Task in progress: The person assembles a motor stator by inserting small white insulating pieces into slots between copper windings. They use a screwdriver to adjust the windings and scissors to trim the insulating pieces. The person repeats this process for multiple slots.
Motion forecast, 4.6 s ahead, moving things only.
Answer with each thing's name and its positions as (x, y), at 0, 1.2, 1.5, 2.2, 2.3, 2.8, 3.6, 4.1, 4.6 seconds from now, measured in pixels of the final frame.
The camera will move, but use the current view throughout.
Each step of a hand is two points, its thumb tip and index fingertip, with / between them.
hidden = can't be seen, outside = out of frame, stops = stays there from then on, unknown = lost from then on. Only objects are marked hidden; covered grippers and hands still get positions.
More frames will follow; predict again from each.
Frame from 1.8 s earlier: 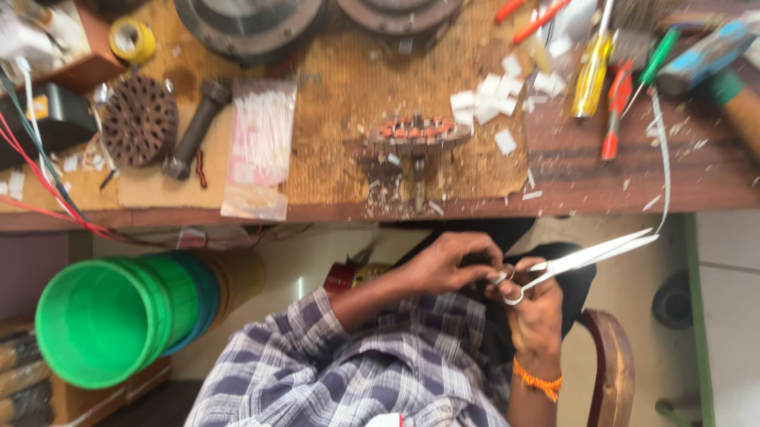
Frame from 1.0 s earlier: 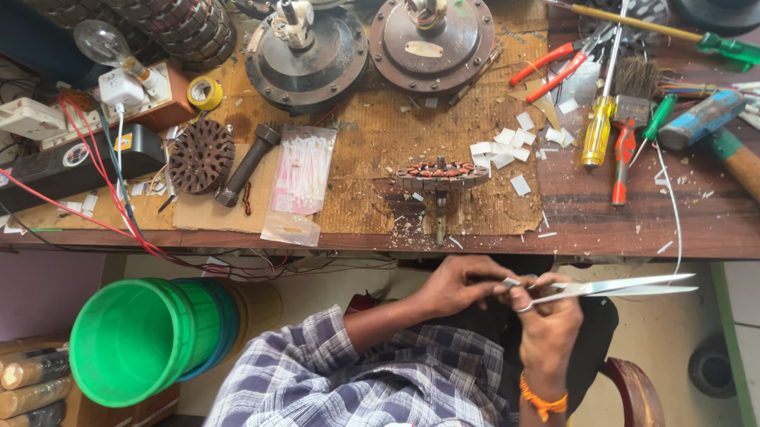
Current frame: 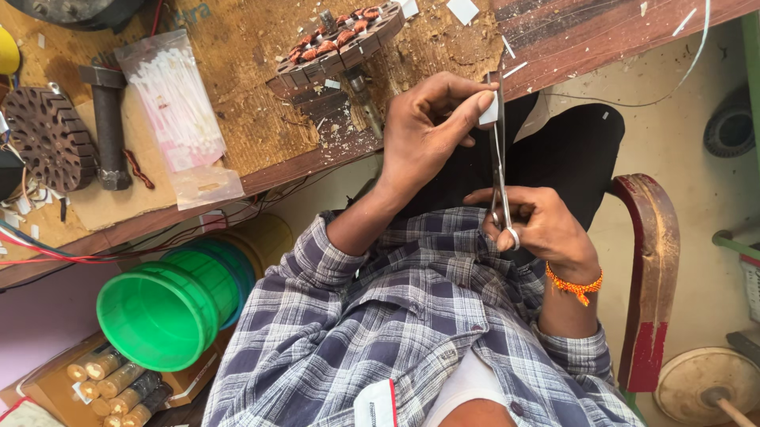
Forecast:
steel scissors: (499, 160) (510, 155) (508, 157) (651, 142) (660, 147) (606, 163) (596, 147) (637, 131) (586, 139)
small white insulating piece: (488, 108) (497, 108) (495, 111) (490, 128) (487, 148) hidden hidden hidden (522, 121)
left hand: (483, 99)/(489, 92) (490, 98)/(496, 92) (490, 100)/(494, 99) (490, 125)/(504, 108) (494, 159)/(507, 120) (516, 202)/(537, 135) (523, 180)/(521, 169) (525, 162)/(543, 148) (513, 124)/(520, 107)
right hand: (491, 247)/(471, 201) (499, 242)/(489, 201) (499, 241)/(492, 207) (580, 209)/(553, 165) (568, 199)/(560, 149) (526, 196)/(535, 170) (527, 173)/(547, 152) (537, 150)/(561, 133) (521, 204)/(520, 161)

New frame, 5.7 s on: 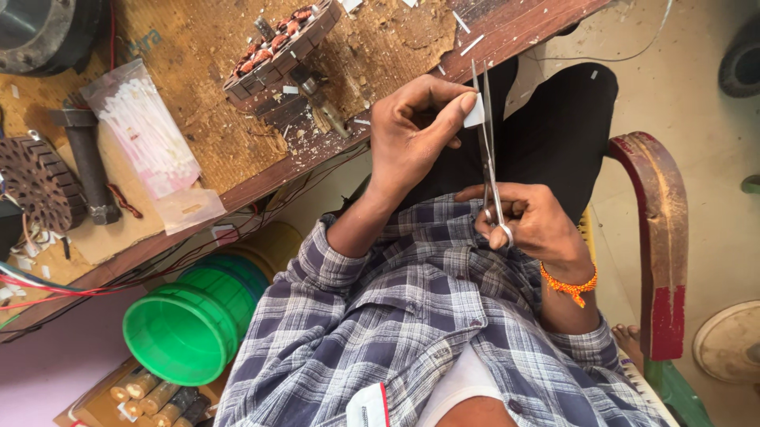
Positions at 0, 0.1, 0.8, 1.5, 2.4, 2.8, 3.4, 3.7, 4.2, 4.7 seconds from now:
steel scissors: (489, 164) (489, 164) (482, 156) (655, 145) (502, 147) (491, 163) (571, 115) (621, 38) outside outside
small white insulating piece: (474, 111) (475, 114) (463, 108) (478, 129) (468, 111) (464, 113) (446, 97) (458, 136) (477, 128) (457, 137)
left hand: (467, 100)/(469, 97) (469, 101)/(470, 98) (457, 93)/(460, 93) (455, 119)/(461, 120) (458, 109)/(462, 102) (455, 106)/(460, 103) (426, 104)/(429, 77) (440, 139)/(455, 127) (465, 137)/(469, 129) (452, 147)/(455, 133)
right hand: (487, 247)/(464, 202) (486, 248)/(463, 200) (474, 235)/(466, 204) (526, 166)/(549, 125) (485, 221)/(474, 174) (485, 247)/(474, 201) (533, 190)/(525, 162) (578, 113)/(573, 69) (485, 98)/(474, 60) (466, 136)/(478, 130)

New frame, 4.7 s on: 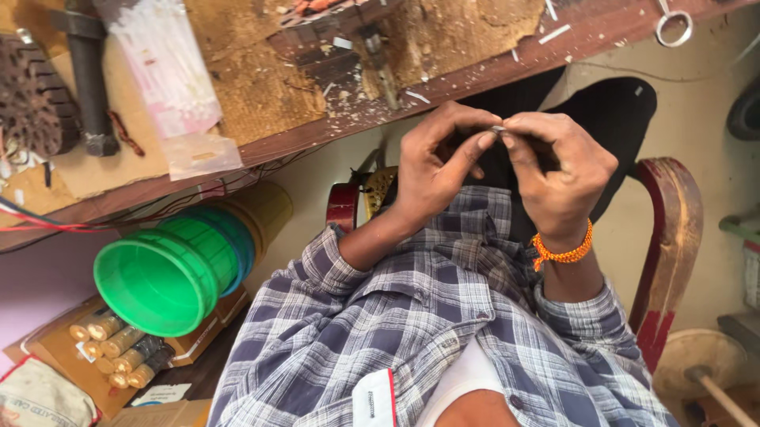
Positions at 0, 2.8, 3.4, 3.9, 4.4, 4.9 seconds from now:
small white insulating piece: (498, 129) hidden hidden hidden hidden (496, 187)

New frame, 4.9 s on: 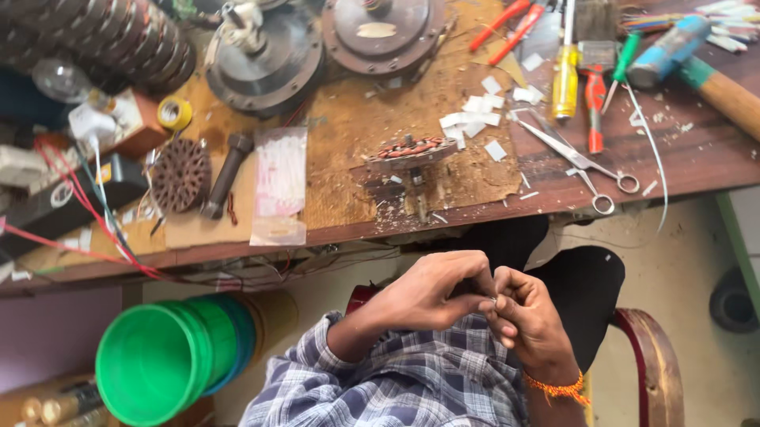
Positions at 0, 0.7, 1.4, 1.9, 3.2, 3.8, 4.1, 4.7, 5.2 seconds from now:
small white insulating piece: (494, 301) (555, 255) (537, 269) (463, 178) (473, 166) (474, 174) (480, 175) (462, 179) (450, 180)
copper-wound stator with shaft: (411, 154) (411, 154) (450, 147) (432, 158) (435, 160) (450, 166) (452, 169) (440, 170) (436, 173)
left hand: (489, 307)/(480, 292) (437, 210)/(426, 157) (434, 161)/(437, 135) (426, 177)/(418, 153) (451, 171)/(455, 145) (460, 177)/(466, 147) (459, 181)/(460, 155) (446, 182)/(451, 141) (437, 189)/(449, 159)
right hand: (496, 294)/(498, 294) (564, 261)/(561, 258) (538, 261)/(548, 265) (469, 174)/(475, 174) (476, 163)/(484, 162) (481, 171)/(483, 165) (482, 174)/(487, 171) (467, 178)/(473, 173) (461, 182)/(460, 176)

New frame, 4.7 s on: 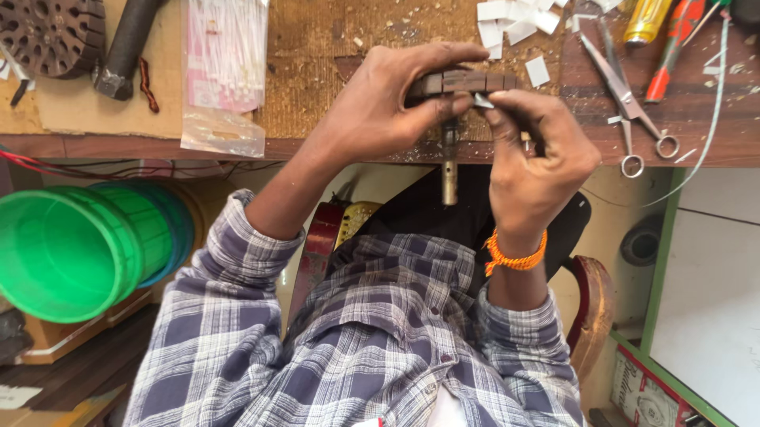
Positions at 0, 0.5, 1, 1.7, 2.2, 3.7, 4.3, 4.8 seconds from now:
small white insulating piece: (482, 102) (471, 103) (513, 101) (513, 103) hidden hidden (448, 129) (449, 136)
copper-wound stator with shaft: (460, 85) (454, 88) (507, 89) (516, 89) (516, 78) (500, 78) (445, 111) (446, 119)
left hand: (460, 101)/(482, 42) (447, 108)/(471, 69) (499, 106)/(475, 85) (494, 107)/(476, 86) (499, 99)/(478, 78) (486, 99)/(486, 69) (446, 143)/(446, 83) (443, 143)/(434, 90)
right hand: (489, 101)/(500, 97) (483, 107)/(488, 101) (522, 101)/(522, 101) (524, 109)/(521, 102) (529, 106)/(524, 96) (520, 111)/(514, 95) (450, 120)/(472, 84) (447, 129)/(468, 86)

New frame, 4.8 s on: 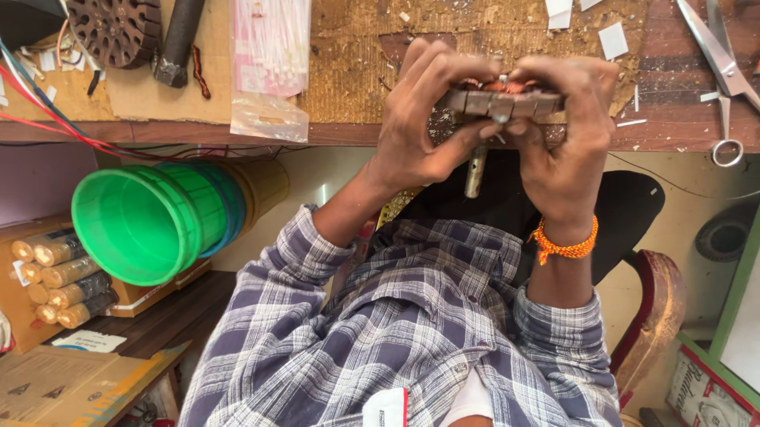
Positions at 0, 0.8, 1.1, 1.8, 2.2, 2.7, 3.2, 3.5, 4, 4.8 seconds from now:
copper-wound stator with shaft: (499, 101) (508, 117) (508, 133) (513, 97) (489, 112) (492, 120) (497, 118) (495, 127) (469, 89) outside
left hand: (494, 126)/(486, 67) (486, 141)/(499, 90) (496, 163)/(504, 117) (501, 150)/(503, 75) (496, 138)/(486, 81) (478, 146)/(508, 101) (491, 151)/(499, 99) (499, 155)/(489, 120) (458, 112)/(460, 66) (455, 26)/outside
right hand: (499, 112)/(526, 62) (514, 128)/(536, 99) (516, 139)/(563, 100) (521, 98)/(553, 65) (493, 114)/(518, 79) (495, 121)/(514, 97) (500, 128)/(528, 84) (508, 141)/(533, 117) (546, 123)/(584, 74) outside

